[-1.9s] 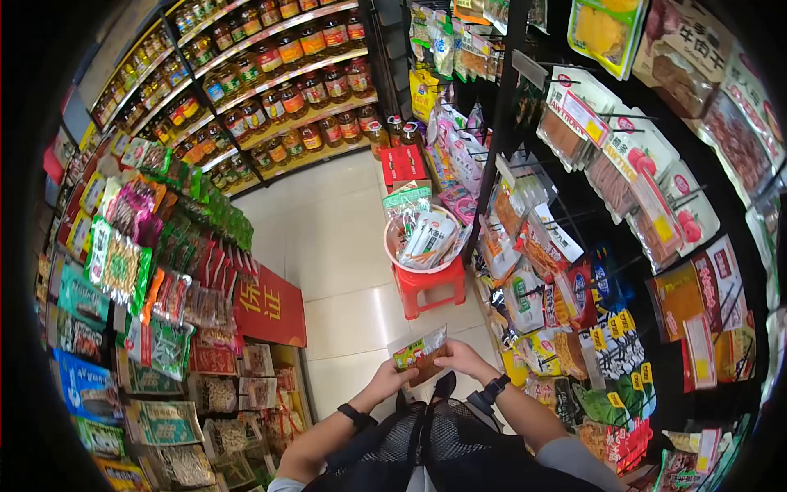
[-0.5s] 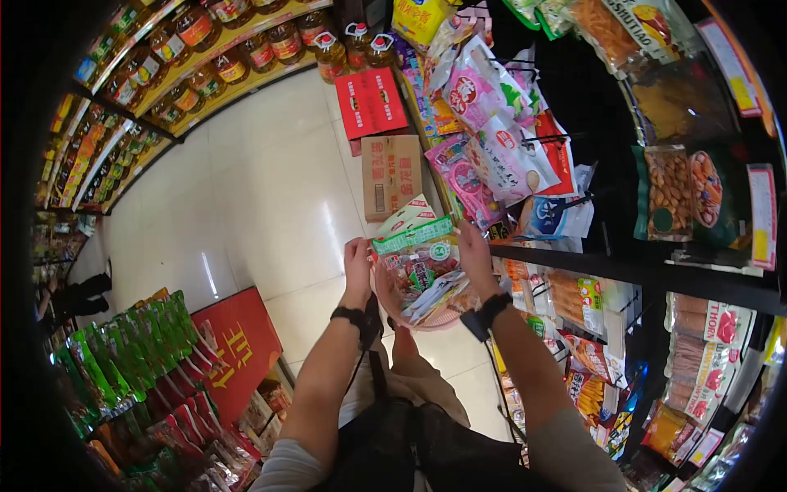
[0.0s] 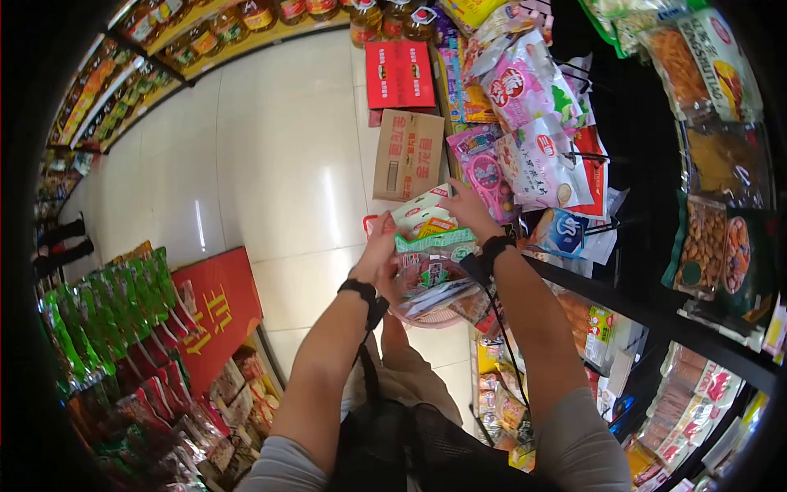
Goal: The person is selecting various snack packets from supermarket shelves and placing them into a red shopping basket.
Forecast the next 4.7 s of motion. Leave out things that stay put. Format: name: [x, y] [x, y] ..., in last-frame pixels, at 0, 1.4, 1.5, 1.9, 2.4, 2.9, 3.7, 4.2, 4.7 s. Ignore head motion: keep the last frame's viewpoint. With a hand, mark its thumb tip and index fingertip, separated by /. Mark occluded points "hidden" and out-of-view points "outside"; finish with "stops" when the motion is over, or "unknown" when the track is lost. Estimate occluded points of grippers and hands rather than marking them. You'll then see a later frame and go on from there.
white spicy gluten strip packet: [424, 214] [472, 390] [470, 414] [463, 480] outside outside outside outside outside
left hand: [404, 229]/[395, 215] [436, 386]/[447, 380] [440, 412]/[447, 406] [445, 487]/[448, 478] outside outside outside outside outside
right hand: [442, 201]/[445, 188] [467, 423]/[462, 405] [466, 440]/[458, 425] outside/[450, 482] outside outside outside outside outside

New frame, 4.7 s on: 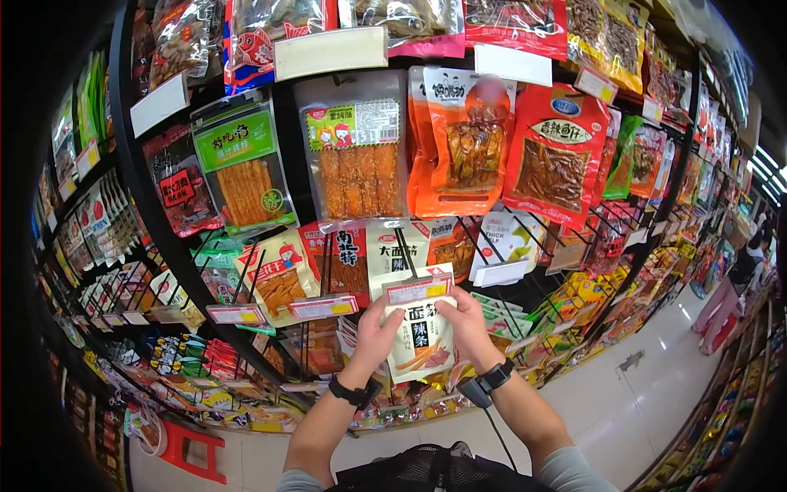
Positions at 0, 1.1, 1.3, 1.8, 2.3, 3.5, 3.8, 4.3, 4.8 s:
white spicy gluten strip packet: [419, 325] [395, 269] [400, 262] [395, 266] stops
red and clear packet of orange snacks: hidden hidden hidden [582, 236] [586, 234] [625, 299] [591, 346] [513, 411] [379, 489]
left hand: [400, 312]/[399, 295] [384, 244]/[382, 236] [388, 253]/[385, 241] [516, 344]/[516, 341] [571, 247]/[559, 238] [606, 309]/[606, 309] [566, 365]/[564, 365] [506, 426]/[504, 421] outside/[375, 489]
right hand: [437, 303]/[434, 290] [416, 254]/[411, 234] [428, 273]/[422, 252] [602, 291]/[598, 289] [592, 248]/[591, 239] [630, 315]/[625, 306] [603, 352]/[597, 353] [530, 403]/[525, 406] [401, 478]/[396, 479]

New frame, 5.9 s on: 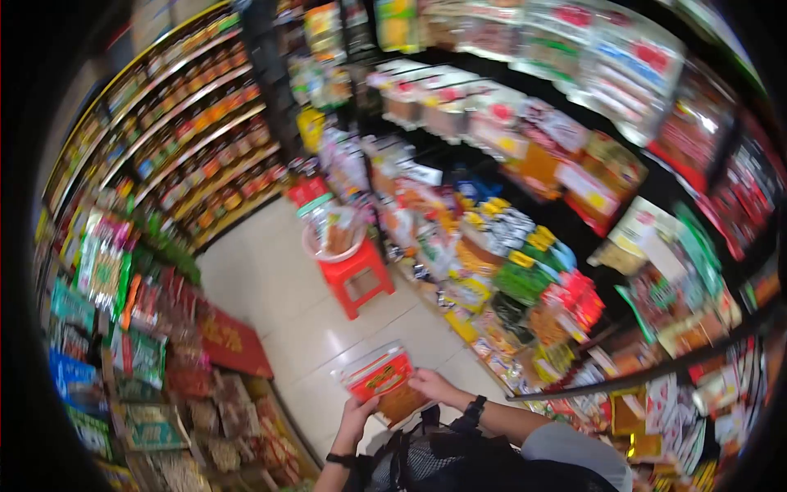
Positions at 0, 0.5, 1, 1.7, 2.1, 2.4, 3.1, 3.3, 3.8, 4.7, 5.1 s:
red and clear packet of orange snacks: [385, 385] [350, 326] [330, 283] [341, 224] [343, 225] [336, 216] [328, 227] stops
white spicy gluten strip packet: hidden hidden hidden hidden hidden hidden hidden [323, 208] [318, 201] [299, 150] [303, 167]
left hand: [376, 399]/[378, 392] [322, 325]/[328, 321] [299, 268]/[306, 268] [320, 214]/[322, 220] [328, 211]/[329, 209] [311, 210]/[316, 203] [315, 204]/[317, 207] [317, 208]/[320, 210] [311, 204]/[314, 206] [293, 164]/[298, 164] [290, 174]/[298, 176]
right hand: [407, 381]/[403, 379] [355, 316]/[353, 315] [332, 273]/[332, 270] [341, 212]/[343, 208] [333, 209]/[339, 206] [325, 185]/[332, 179] [325, 199]/[329, 199] [325, 206]/[329, 207] [323, 196]/[325, 196] [305, 132]/[307, 134] [296, 172]/[304, 171]

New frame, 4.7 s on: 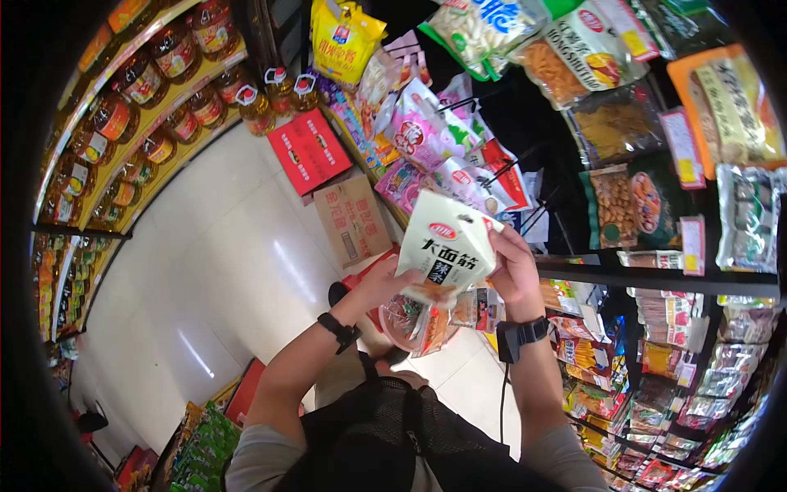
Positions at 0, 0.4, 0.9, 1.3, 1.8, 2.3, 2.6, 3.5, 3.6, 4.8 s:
white spicy gluten strip packet: [445, 250] [490, 343] [497, 449] [502, 476] [536, 479] [549, 480] [553, 489] outside [581, 491] [607, 476]
left hand: [418, 276]/[424, 266] [465, 363]/[470, 353] [489, 461]/[491, 452] [498, 483]/[498, 477] [536, 481]/[532, 479] [551, 481]/[548, 479] [555, 490]/[552, 489] outside [581, 490]/[579, 490] [609, 480]/[613, 474]
right hand: [494, 232]/[483, 220] [493, 375]/[492, 354] [496, 468]/[497, 457] [496, 490]/[499, 481] [531, 489]/[531, 483] [547, 489]/[548, 484] outside outside outside [609, 478]/[608, 475]

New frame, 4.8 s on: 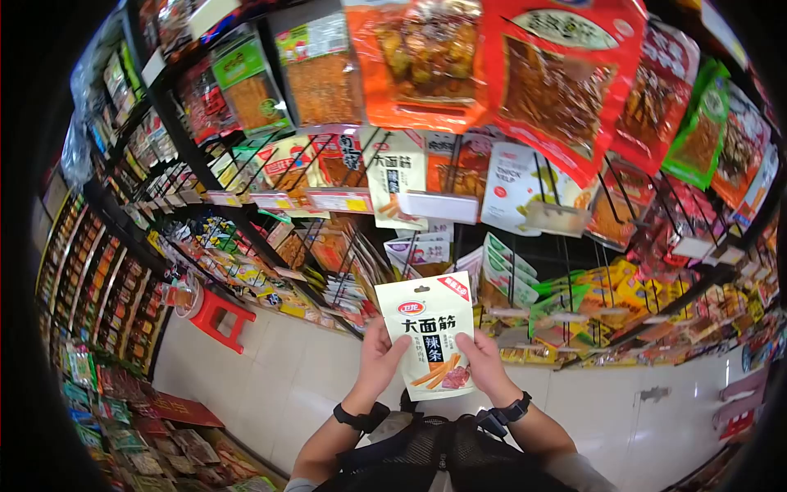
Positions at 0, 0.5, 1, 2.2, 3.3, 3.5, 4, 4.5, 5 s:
white spicy gluten strip packet: [429, 336] [361, 248] [361, 237] [389, 194] [389, 194] [389, 194] [389, 194] hidden hidden
green-edged clear packet of dark snacks: [256, 179] [256, 179] [256, 179] [256, 179] [256, 179] [256, 179] [254, 183] [266, 183] [240, 211]
left hand: [407, 338]/[395, 311] [341, 233]/[337, 214] [351, 218]/[353, 200] [339, 244]/[342, 242] [217, 333]/[222, 335] [201, 311]/[204, 314] [197, 262]/[200, 261] [230, 216]/[235, 212] [221, 206]/[227, 203]
right hand: [459, 338]/[448, 332] [395, 250]/[389, 242] [394, 236]/[389, 228] [418, 236]/[421, 225] [235, 293]/[237, 298] [218, 257]/[221, 261] [236, 203]/[247, 190] [254, 197]/[270, 189] [220, 208]/[234, 201]

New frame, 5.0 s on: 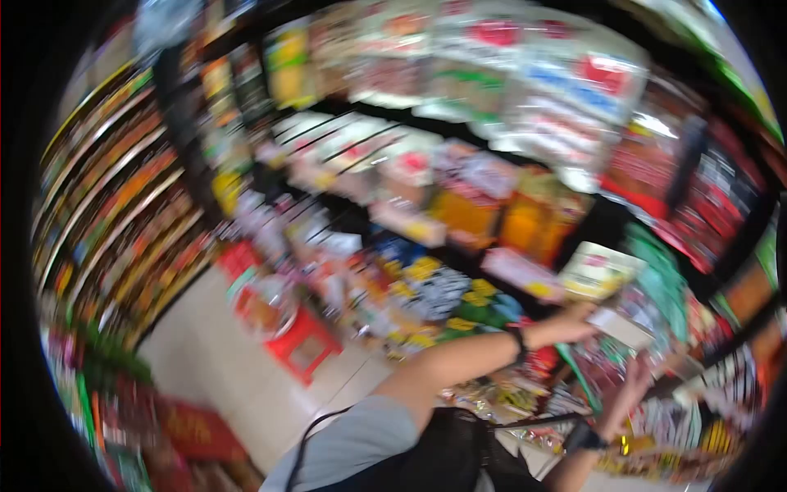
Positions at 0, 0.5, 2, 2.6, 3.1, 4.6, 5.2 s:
green-edged clear packet of dark snacks: [611, 348] [587, 385] [281, 332] [245, 282] [245, 285] [234, 280] [234, 280]
left hand: [598, 332]/[599, 328] [585, 377]/[605, 351] [265, 357]/[270, 341] [242, 304]/[243, 298] [244, 303]/[247, 302] [236, 306]/[237, 300] [233, 308]/[233, 301]
right hand: [636, 359]/[643, 351] [611, 403]/[617, 392] [301, 348]/[304, 340] [263, 280]/[261, 275] [272, 290]/[271, 287] [252, 277]/[254, 281] [255, 283]/[250, 284]

